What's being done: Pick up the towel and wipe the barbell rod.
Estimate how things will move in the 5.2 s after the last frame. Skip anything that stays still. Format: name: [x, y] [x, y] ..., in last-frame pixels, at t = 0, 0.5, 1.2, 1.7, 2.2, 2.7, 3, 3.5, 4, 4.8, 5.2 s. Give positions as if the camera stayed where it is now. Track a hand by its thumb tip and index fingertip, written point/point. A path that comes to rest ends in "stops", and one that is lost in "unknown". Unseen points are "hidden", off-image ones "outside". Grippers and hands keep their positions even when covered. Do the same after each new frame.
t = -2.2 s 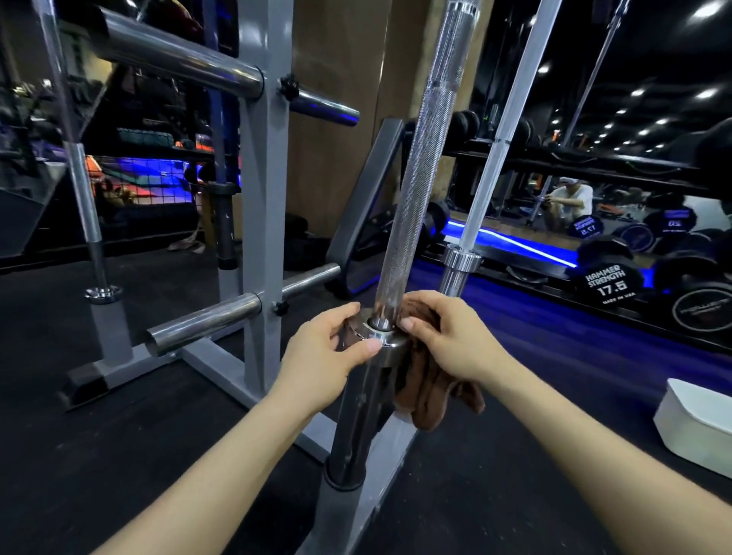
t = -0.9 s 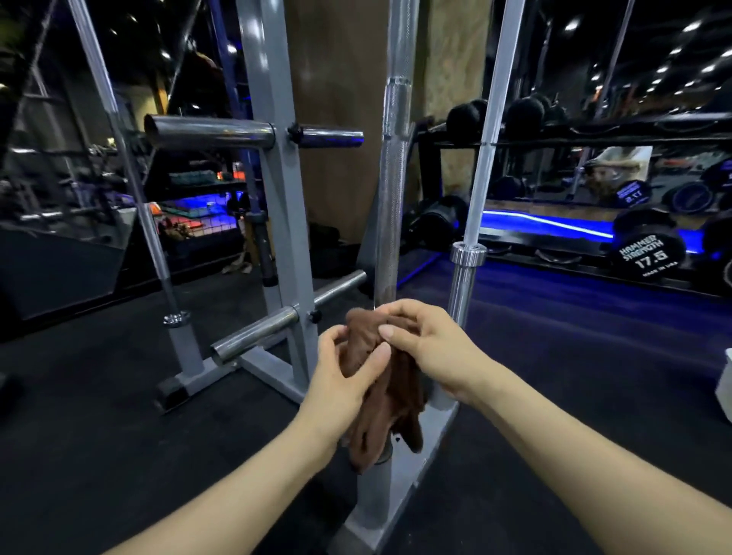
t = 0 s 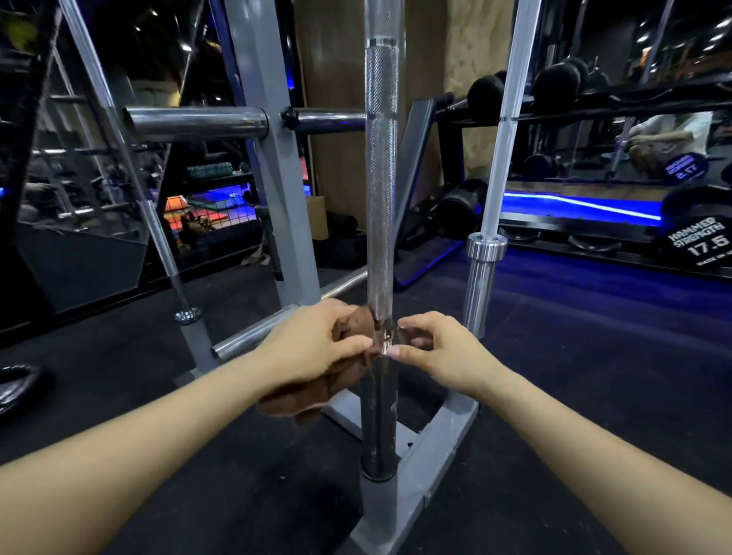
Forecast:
brown towel: [332, 372] [339, 366] [430, 418] [372, 467] [373, 425] [372, 426] [366, 455] [370, 444] [369, 446] [374, 494] [372, 482]
left hand: [373, 339]/[373, 324] [372, 337]/[365, 331] [448, 421]/[440, 382] [386, 420]/[371, 385] [373, 388]/[350, 361] [372, 387]/[356, 369] [371, 413]/[360, 399] [371, 397]/[359, 388] [372, 405]/[361, 388] [378, 456]/[362, 430] [378, 445]/[364, 422]
right hand: [384, 351]/[380, 334] [388, 355]/[386, 330] [450, 365]/[438, 323] [430, 393]/[431, 380] [405, 403]/[403, 376] [402, 394]/[395, 367] [415, 405]/[404, 377] [404, 419]/[387, 396] [404, 422]/[383, 393] [406, 444]/[385, 399] [405, 442]/[382, 401]

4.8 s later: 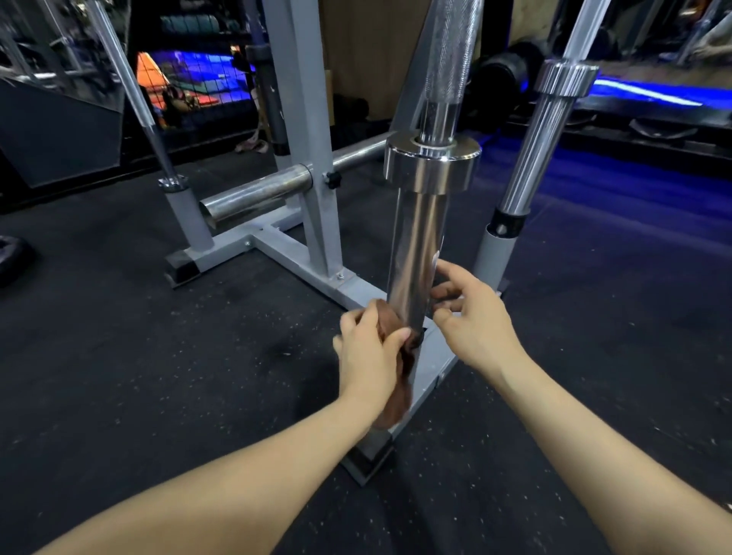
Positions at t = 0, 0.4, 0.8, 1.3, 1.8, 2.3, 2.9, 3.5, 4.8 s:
brown towel: [398, 360] [396, 348] [404, 314] [396, 315] [397, 304] [396, 341] [409, 381] [492, 383] [467, 262]
left hand: [405, 322]/[386, 296] [406, 309]/[388, 287] [412, 284]/[378, 246] [408, 282]/[380, 247] [418, 258]/[397, 245] [408, 309]/[392, 294] [410, 307]/[397, 327] [467, 309]/[491, 329] [384, 257]/[376, 245]
right hand: [443, 307]/[420, 256] [441, 306]/[417, 257] [427, 306]/[410, 258] [433, 312]/[407, 267] [430, 309]/[406, 268] [434, 317]/[408, 273] [467, 335]/[448, 300] [521, 324]/[534, 332] [466, 224]/[476, 197]

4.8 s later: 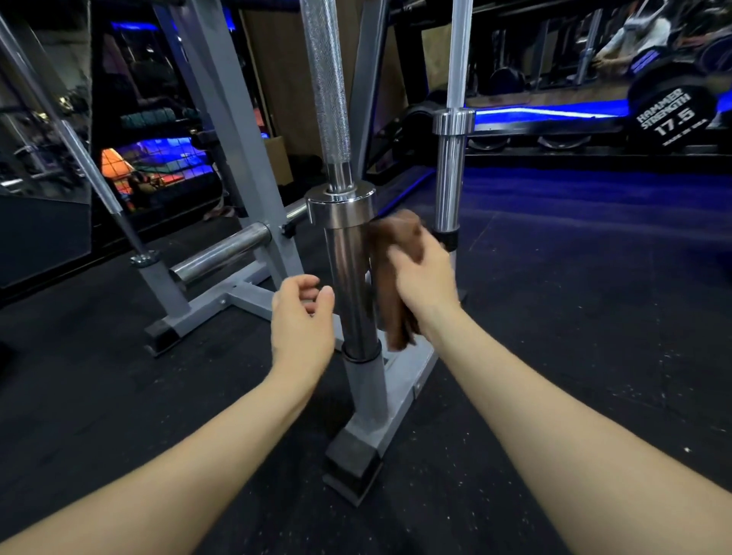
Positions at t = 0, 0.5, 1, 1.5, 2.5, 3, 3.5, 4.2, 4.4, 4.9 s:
brown towel: [391, 275] [364, 292] [358, 306] [360, 305] [354, 292] [355, 296] [361, 314] [381, 372] [389, 360] [390, 355]
left hand: [323, 283]/[316, 274] [337, 292]/[327, 255] [330, 293]/[329, 258] [327, 294]/[326, 257] [324, 295]/[326, 262] [326, 292]/[328, 271] [330, 321]/[328, 297] [339, 328]/[339, 309] [337, 316]/[338, 306] [343, 318]/[339, 310]
right hand: [380, 245]/[389, 223] [363, 268]/[386, 227] [364, 288]/[387, 236] [367, 276]/[383, 234] [362, 246]/[372, 216] [363, 265]/[382, 218] [369, 287]/[384, 241] [389, 346]/[384, 309] [392, 328]/[383, 292] [390, 322]/[373, 291]

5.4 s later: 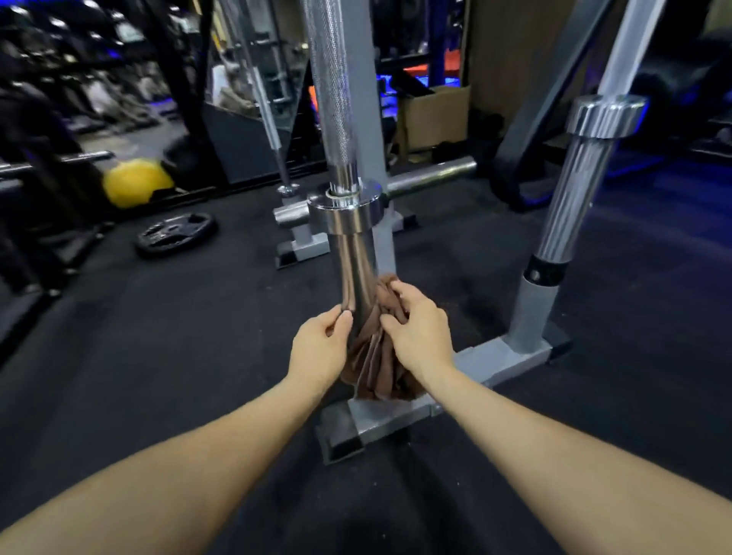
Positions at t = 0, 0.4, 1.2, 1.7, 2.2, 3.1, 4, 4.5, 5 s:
brown towel: [377, 346] [378, 320] [369, 294] [375, 301] [378, 285] [391, 327] [396, 379] [415, 390] [415, 392]
left hand: [346, 310]/[340, 300] [333, 282]/[330, 266] [338, 283]/[348, 265] [348, 300]/[330, 268] [351, 305]/[332, 269] [352, 311]/[334, 276] [361, 336]/[342, 305] [384, 363]/[361, 348] [406, 356]/[387, 353]
right hand: [387, 313]/[394, 277] [384, 280]/[386, 260] [360, 248]/[369, 230] [389, 267]/[379, 228] [387, 276]/[376, 241] [386, 291]/[380, 260] [384, 355]/[373, 344] [420, 357]/[399, 328] [403, 384]/[415, 302]

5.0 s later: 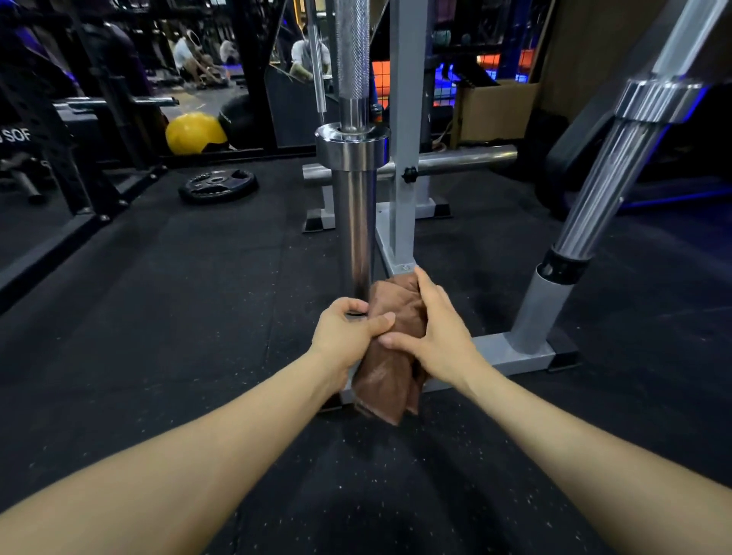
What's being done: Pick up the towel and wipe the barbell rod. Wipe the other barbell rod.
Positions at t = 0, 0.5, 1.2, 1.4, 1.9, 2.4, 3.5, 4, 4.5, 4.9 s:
brown towel: [391, 349] [384, 332] [379, 332] [385, 355] [395, 346] [408, 333] hidden hidden hidden hidden
left hand: [390, 314]/[373, 309] [324, 290]/[338, 290] [334, 310]/[340, 299] [334, 312]/[340, 301] [333, 312]/[338, 306] [345, 322]/[348, 322] unknown
right hand: [379, 337]/[411, 263] [383, 308]/[373, 285] [383, 301]/[380, 273] [379, 325]/[373, 294] [388, 310]/[398, 309] [405, 303]/[424, 286] unknown

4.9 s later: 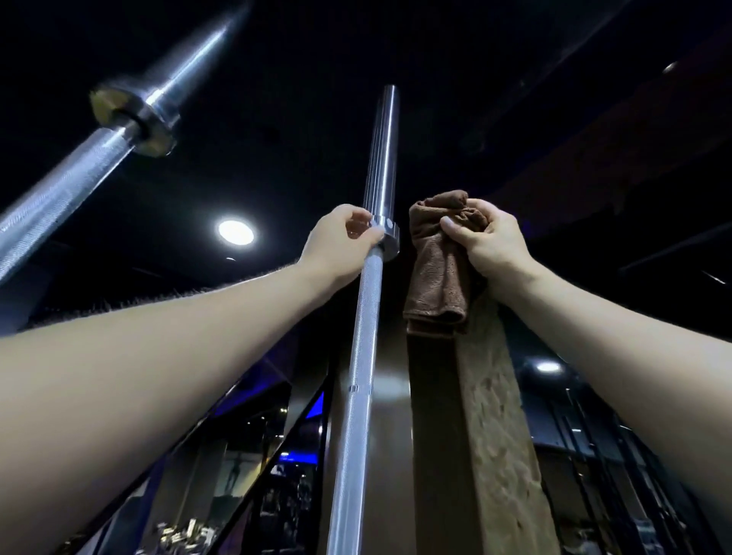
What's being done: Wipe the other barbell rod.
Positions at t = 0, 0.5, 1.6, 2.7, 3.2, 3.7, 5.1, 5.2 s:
brown towel: [440, 263] [419, 263] [410, 244] [380, 248] [396, 254] [376, 231] [391, 276] [393, 275]
left hand: [381, 224]/[374, 216] [430, 222]/[404, 220] [369, 240]/[367, 217] [363, 230]/[367, 217] [375, 242]/[370, 228] [354, 240]/[374, 230] [377, 260]/[376, 237] [377, 262]/[374, 238]
right hand: [439, 217]/[444, 202] [432, 214]/[433, 205] [405, 219]/[405, 199] [355, 217]/[372, 238] [383, 222]/[388, 224] [354, 231]/[372, 233] [377, 239]/[377, 235] [385, 243]/[385, 244]

